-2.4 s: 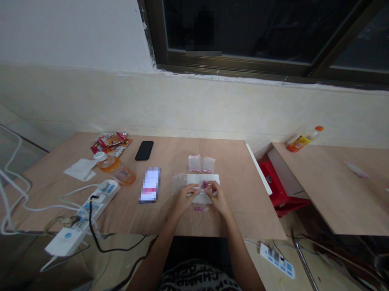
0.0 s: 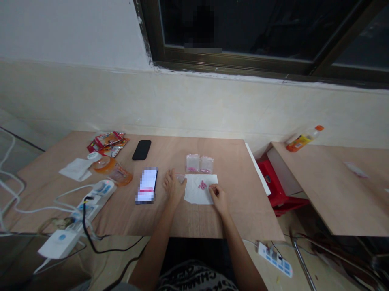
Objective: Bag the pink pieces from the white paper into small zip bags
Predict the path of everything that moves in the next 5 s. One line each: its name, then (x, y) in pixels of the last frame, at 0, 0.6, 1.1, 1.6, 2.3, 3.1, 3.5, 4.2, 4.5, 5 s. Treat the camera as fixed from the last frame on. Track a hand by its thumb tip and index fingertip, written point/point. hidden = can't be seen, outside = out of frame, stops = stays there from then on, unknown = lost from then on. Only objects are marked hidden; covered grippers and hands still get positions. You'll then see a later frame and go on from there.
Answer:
small clear zip bag: (179, 179) (181, 179) (194, 184) (195, 188) stops
left hand: (184, 179)/(174, 169) (188, 182)/(180, 169) (198, 189)/(194, 175) (200, 191)/(198, 186) (200, 192)/(199, 187) (200, 192)/(200, 185) (199, 190)/(198, 186) (199, 192)/(199, 189) (199, 192)/(199, 190) (198, 191)/(198, 186)
right hand: (210, 188)/(208, 189) (209, 188)/(208, 189) (209, 188)/(208, 188) (206, 187)/(205, 186) (203, 184)/(202, 185) (200, 184)/(200, 187) (199, 185)/(199, 187) (200, 185)/(199, 189) stops

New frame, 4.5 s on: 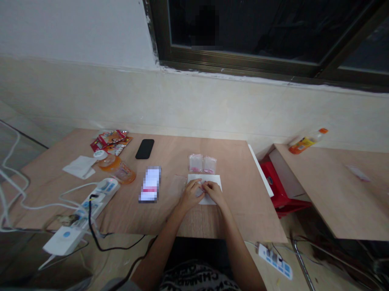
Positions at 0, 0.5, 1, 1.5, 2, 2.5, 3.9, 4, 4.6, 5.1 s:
right hand: (203, 185)/(203, 190) (201, 186)/(202, 192) (204, 184)/(202, 186) (208, 184)/(207, 184) stops

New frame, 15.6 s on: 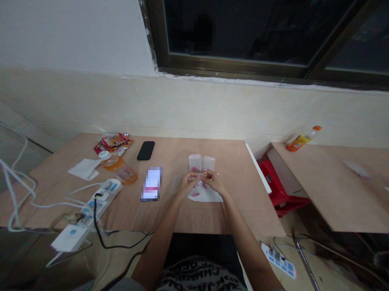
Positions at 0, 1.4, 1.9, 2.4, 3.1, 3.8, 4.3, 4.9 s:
small clear zip bag: (196, 187) (199, 179) (199, 179) (199, 180) (197, 179) (197, 179) (198, 178) (199, 161)
left hand: (201, 178)/(197, 177) (193, 176)/(189, 171) (194, 176)/(190, 172) (196, 178)/(192, 173) (197, 176)/(194, 175) (197, 175)/(194, 170) (195, 173)/(189, 168) (180, 182)/(179, 177)
right hand: (200, 178)/(203, 179) (208, 173)/(209, 175) (205, 175)/(206, 177) (204, 177)/(202, 171) (200, 175)/(197, 170) (199, 174)/(198, 172) (201, 177)/(202, 168) (199, 166)/(201, 168)

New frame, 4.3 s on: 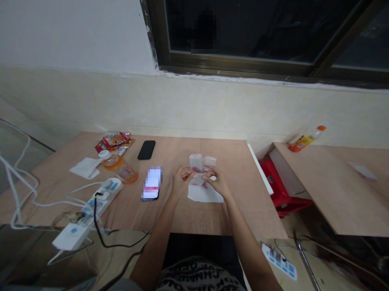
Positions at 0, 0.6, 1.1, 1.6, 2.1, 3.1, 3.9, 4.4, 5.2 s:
small clear zip bag: (199, 178) (200, 161) (196, 163) stops
small clear zip bag: hidden (182, 180) (182, 180) (182, 180) (183, 178) (197, 184) stops
left hand: (196, 173)/(190, 168) (181, 182)/(179, 176) (181, 187)/(181, 182) (181, 186)/(181, 178) (188, 182)/(182, 173) (200, 190)/(197, 177) stops
right hand: (202, 177)/(203, 168) (200, 165)/(201, 168) (201, 164)/(202, 160) (221, 178)/(222, 177) (222, 180)/(221, 180) (211, 182)/(210, 180) (206, 183)/(205, 182) (203, 182)/(201, 182) (207, 183)/(204, 184)

